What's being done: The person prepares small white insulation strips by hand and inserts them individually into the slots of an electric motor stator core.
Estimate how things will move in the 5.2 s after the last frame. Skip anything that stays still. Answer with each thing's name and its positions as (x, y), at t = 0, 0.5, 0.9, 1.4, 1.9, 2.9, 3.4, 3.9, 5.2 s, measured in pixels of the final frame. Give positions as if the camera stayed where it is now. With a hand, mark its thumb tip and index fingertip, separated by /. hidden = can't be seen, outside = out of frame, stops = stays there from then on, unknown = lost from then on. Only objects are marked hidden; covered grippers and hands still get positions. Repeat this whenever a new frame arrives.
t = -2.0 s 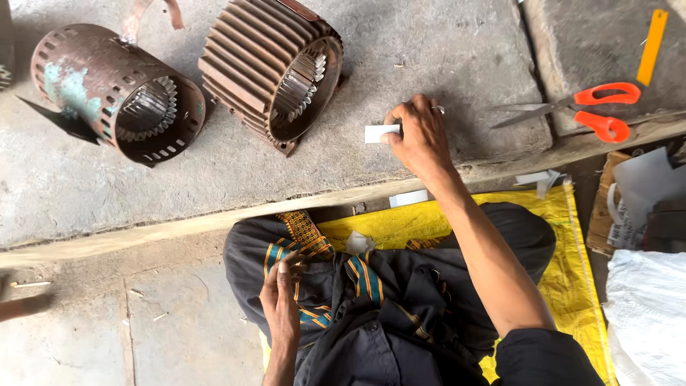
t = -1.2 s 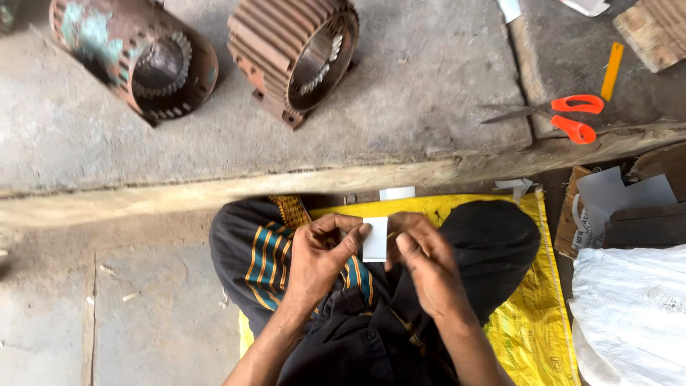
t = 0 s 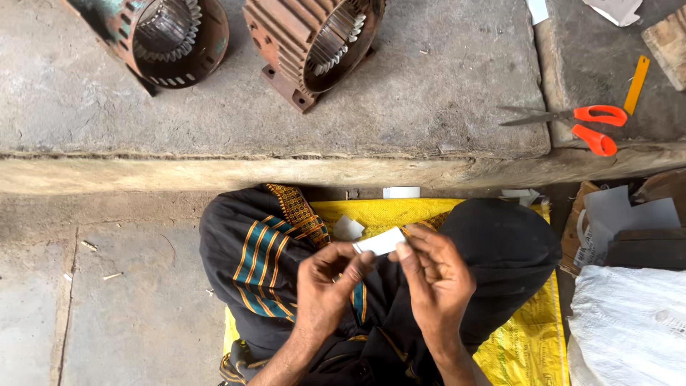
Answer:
small white insulation strip: (381, 242) (383, 233) (384, 237) (393, 244) (371, 234) (411, 188) (406, 202) (412, 192) (399, 119)
left hand: (371, 258)/(369, 255) (370, 241)/(366, 226) (375, 228)/(372, 218) (382, 233)/(380, 230) (366, 229)/(357, 229) (398, 172)/(389, 174) (401, 178)/(394, 180) (416, 178)/(412, 172) (393, 101)/(392, 103)
right hand: (402, 249)/(410, 227) (398, 249)/(409, 223) (389, 258)/(402, 223) (405, 225)/(405, 226) (385, 226)/(384, 226) (431, 178)/(431, 174) (424, 186)/(422, 182) (434, 161)/(428, 158) (406, 107)/(408, 100)

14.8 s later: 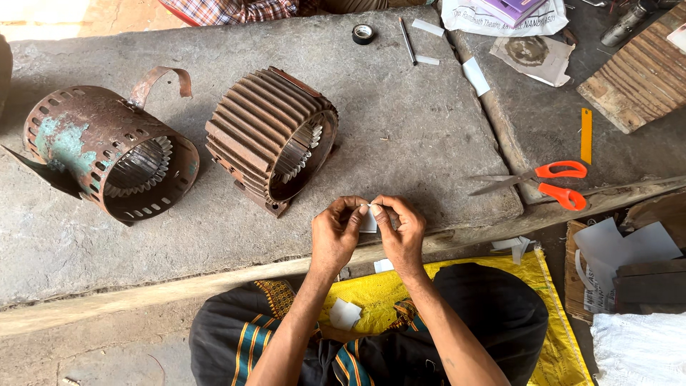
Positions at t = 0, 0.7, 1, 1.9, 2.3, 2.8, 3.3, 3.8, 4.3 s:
small white insulation strip: (368, 220) (366, 217) (367, 219) (367, 219) (373, 219) (368, 207) (378, 206) (376, 212) (377, 224)
orange-handled scissors: (530, 178) (530, 178) (530, 178) (530, 178) (530, 178) (530, 178) (534, 175) (503, 186) (473, 192)
left hand: (363, 210)/(363, 205) (362, 208)/(361, 204) (364, 210)/(363, 206) (365, 212)/(365, 206) (357, 209)/(365, 203) (368, 203)/(369, 196) (390, 230)/(380, 207) (398, 248)/(386, 212) (380, 246)/(387, 220)
right hand: (374, 206)/(374, 202) (376, 206)/(373, 200) (371, 205)/(372, 200) (372, 206)/(372, 204) (378, 203)/(375, 201) (398, 243)/(395, 238) (511, 193)/(493, 167) (453, 186)/(452, 179) (429, 196)/(433, 189)

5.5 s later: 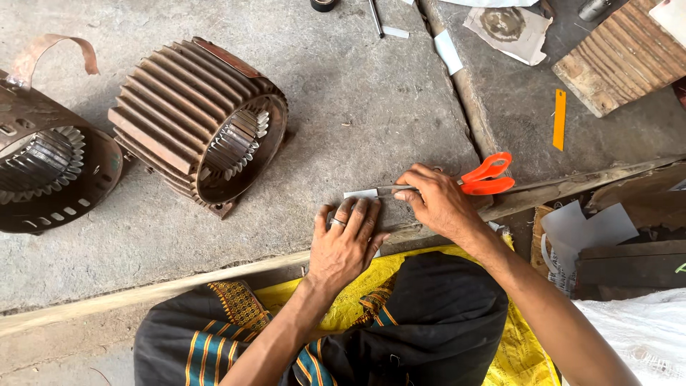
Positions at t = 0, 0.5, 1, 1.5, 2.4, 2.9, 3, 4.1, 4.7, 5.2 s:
orange-handled scissors: (448, 184) (449, 186) (445, 185) (443, 179) (434, 186) (435, 189) (434, 189) (435, 209) (440, 205) (441, 210)
right hand: (400, 194)/(400, 185) (397, 196)/(396, 186) (400, 193)/(395, 186) (394, 189)/(396, 182) (397, 191)/(392, 185) (401, 190)/(392, 186) (405, 195)/(392, 189) (414, 221)/(389, 204) (415, 209)/(396, 201) (416, 213)/(396, 202)

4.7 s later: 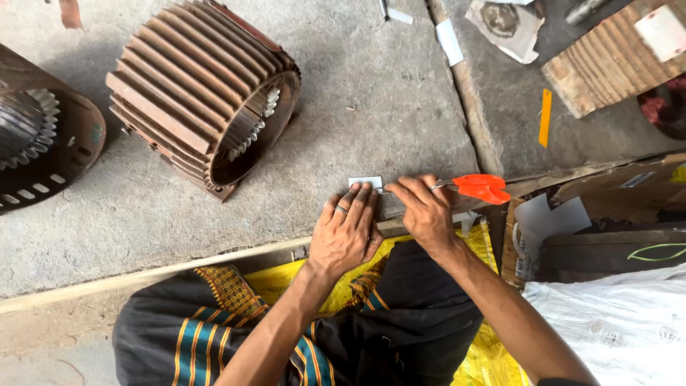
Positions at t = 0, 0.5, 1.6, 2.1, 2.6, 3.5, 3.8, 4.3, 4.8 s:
small white insulation strip: (366, 183) (366, 185) (361, 187) (362, 189) (362, 240) (394, 342) outside outside outside
orange-handled scissors: (445, 187) (445, 190) (440, 169) (443, 174) (468, 210) (495, 206) stops
left hand: (379, 227)/(370, 190) (378, 225)/(370, 188) (377, 232)/(375, 193) (378, 236)/(374, 198) (360, 256)/(367, 236) (392, 366)/(384, 335) outside outside outside/(362, 384)
right hand: (411, 194)/(393, 185) (412, 197)/(394, 186) (394, 182)/(388, 173) (393, 186)/(385, 177) (406, 193)/(418, 166) (414, 347)/(399, 333) outside outside outside

